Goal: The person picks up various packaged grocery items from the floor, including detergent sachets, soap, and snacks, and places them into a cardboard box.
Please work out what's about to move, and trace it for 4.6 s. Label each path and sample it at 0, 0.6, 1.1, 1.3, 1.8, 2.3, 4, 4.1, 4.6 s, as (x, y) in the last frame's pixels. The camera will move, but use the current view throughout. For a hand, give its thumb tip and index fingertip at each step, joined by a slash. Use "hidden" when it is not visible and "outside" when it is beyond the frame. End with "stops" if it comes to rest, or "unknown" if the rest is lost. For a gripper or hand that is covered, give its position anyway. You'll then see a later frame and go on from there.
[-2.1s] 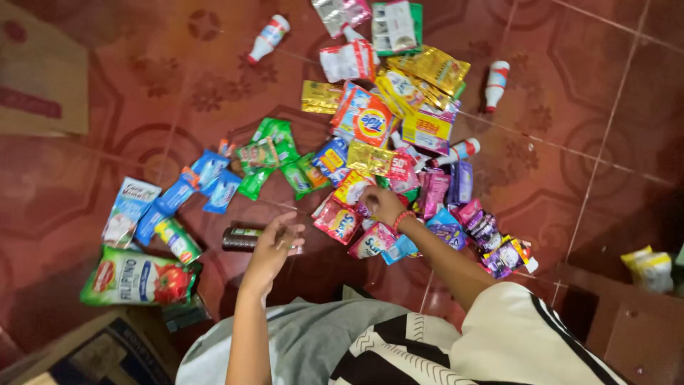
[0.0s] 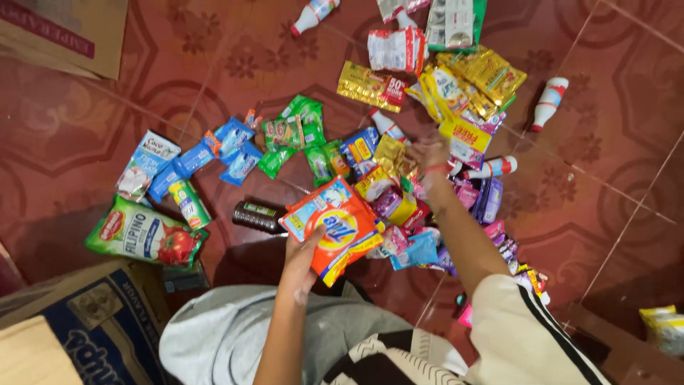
orange Tide detergent sachets: (332, 228) (326, 240) (274, 268) (252, 291) outside outside outside outside (59, 373)
yellow and white Surf sachets: (444, 94) (444, 94) (346, 182) (299, 213) (193, 294) outside hidden hidden outside
left hand: (324, 226)/(321, 212) (314, 241)/(313, 227) (241, 296)/(238, 276) (208, 339)/(204, 315) outside outside outside outside outside
right hand: (431, 135)/(424, 133) (457, 116)/(455, 115) (377, 163)/(360, 158) (297, 191)/(278, 202) (170, 276)/(151, 288) outside/(9, 382) outside outside outside

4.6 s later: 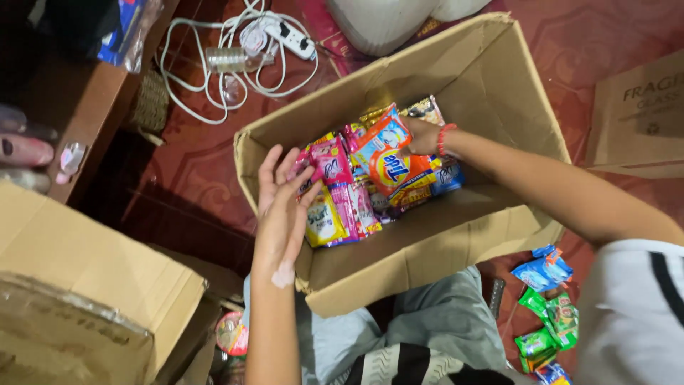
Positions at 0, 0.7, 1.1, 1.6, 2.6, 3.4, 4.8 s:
large open cardboard box: (398, 166) (398, 166) (398, 166) (405, 192) (405, 207) (402, 186) (516, 272)
left hand: (294, 180)/(278, 149) (300, 183)/(292, 154) (310, 180)/(304, 153) (320, 188)/(319, 168) (331, 218)/(334, 202) (347, 220)/(351, 206) outside
right hand: (396, 159)/(384, 131) (396, 191)/(380, 192) (401, 194)/(388, 188) (513, 241)/(506, 227) (576, 309)/(579, 298) (451, 290)/(453, 275) (458, 359)/(460, 342)

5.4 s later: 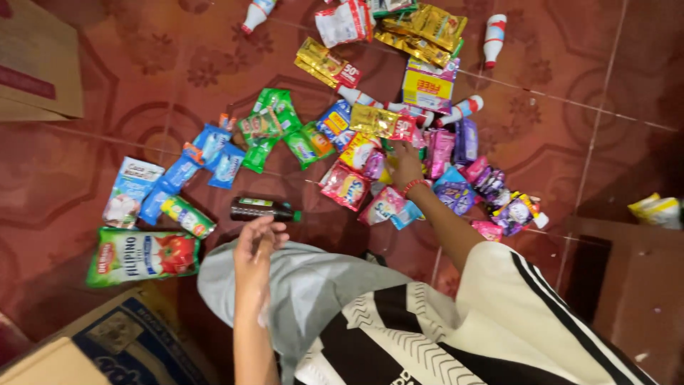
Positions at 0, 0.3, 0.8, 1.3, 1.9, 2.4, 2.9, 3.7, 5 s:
red, yellow and purple Colgate pack: (376, 166) (376, 161) (356, 176) (307, 219) (287, 233) (239, 285) outside outside outside
red and yellow Surf sachets marked FREE: (358, 150) (358, 150) (358, 150) (358, 150) (360, 151) (288, 181) outside outside outside
left hand: (268, 231)/(271, 219) (298, 197)/(299, 185) (314, 189)/(303, 178) (299, 204)/(294, 199) (280, 215)/(280, 208) (225, 260)/(237, 243) outside outside outside
right hand: (384, 162)/(388, 144) (375, 183)/(383, 147) (357, 184)/(357, 164) (363, 151)/(380, 134) (363, 154)/(375, 152) (299, 176)/(284, 167) (160, 379)/(127, 353) outside outside

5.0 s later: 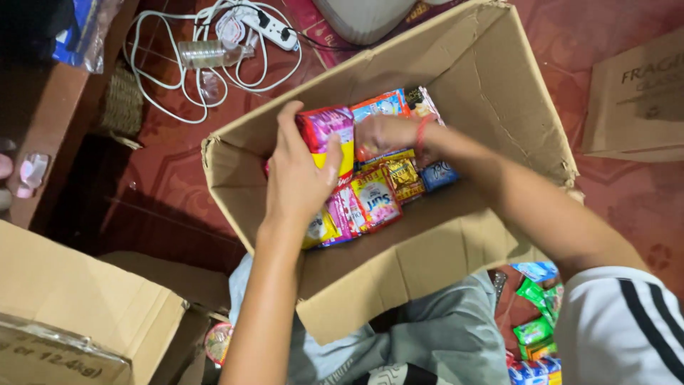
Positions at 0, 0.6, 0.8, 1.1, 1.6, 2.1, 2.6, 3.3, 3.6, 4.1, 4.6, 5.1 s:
red, yellow and purple Colgate pack: (328, 141) (401, 167) (421, 184) (414, 191) stops
large open cardboard box: (390, 171) (390, 171) (390, 171) (390, 171) (390, 171) (391, 193) (342, 179) stops
left hand: (334, 134)/(295, 99) (328, 132)/(317, 109) (328, 136)/(321, 114) (331, 138)/(326, 118) (336, 145)/(333, 126) (380, 164)/(382, 151) (599, 374)/(608, 367) outside outside outside outside outside
right hand: (379, 148)/(365, 145) (407, 175)/(399, 143) (423, 185)/(405, 164) (415, 178)/(399, 160) (417, 173)/(405, 171) (504, 207)/(489, 197) outside outside outside outside outside outside

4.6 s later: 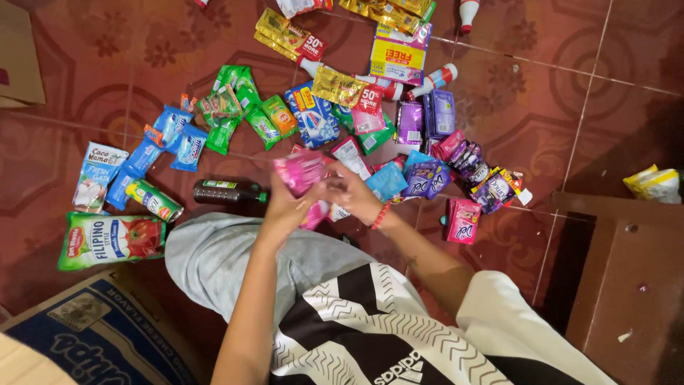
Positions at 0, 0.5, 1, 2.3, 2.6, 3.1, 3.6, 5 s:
pink Downy sachets: (305, 182) (290, 193) (297, 195) outside outside outside outside outside
purple Del sachets: (439, 113) (435, 106) (425, 112) (146, 300) outside outside outside outside
left hand: (315, 185)/(289, 162) (298, 186)/(287, 172) (298, 185)/(290, 171) outside outside outside outside outside
right hand: (325, 189)/(325, 172) (430, 116)/(446, 105) (416, 134)/(431, 116) (137, 311)/(126, 288) outside outside outside outside

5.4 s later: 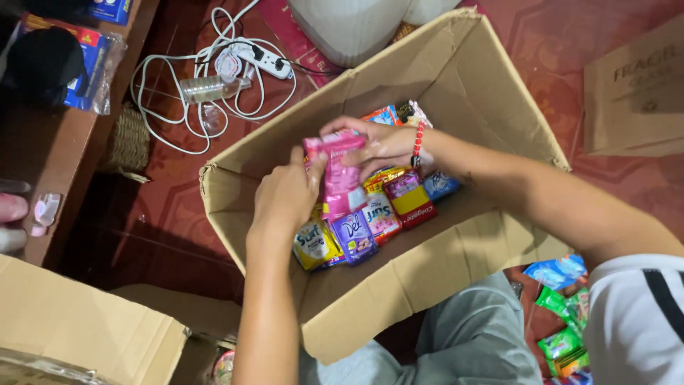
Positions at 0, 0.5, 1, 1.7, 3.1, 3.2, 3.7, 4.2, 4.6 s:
pink Downy sachets: (339, 173) (381, 224) (381, 228) (381, 228) hidden hidden hidden hidden hidden
large open cardboard box: (385, 187) (385, 187) (385, 187) (347, 176) (340, 135) stops
left hand: (320, 156)/(299, 152) (324, 161)/(306, 154) (327, 168)/(311, 160) (408, 341)/(394, 315) outside outside (571, 381)/(575, 383) (575, 381)/(577, 383) outside
right hand: (343, 160)/(323, 137) (380, 212)/(365, 201) (389, 215)/(371, 195) (455, 293)/(444, 287) outside outside outside outside outside

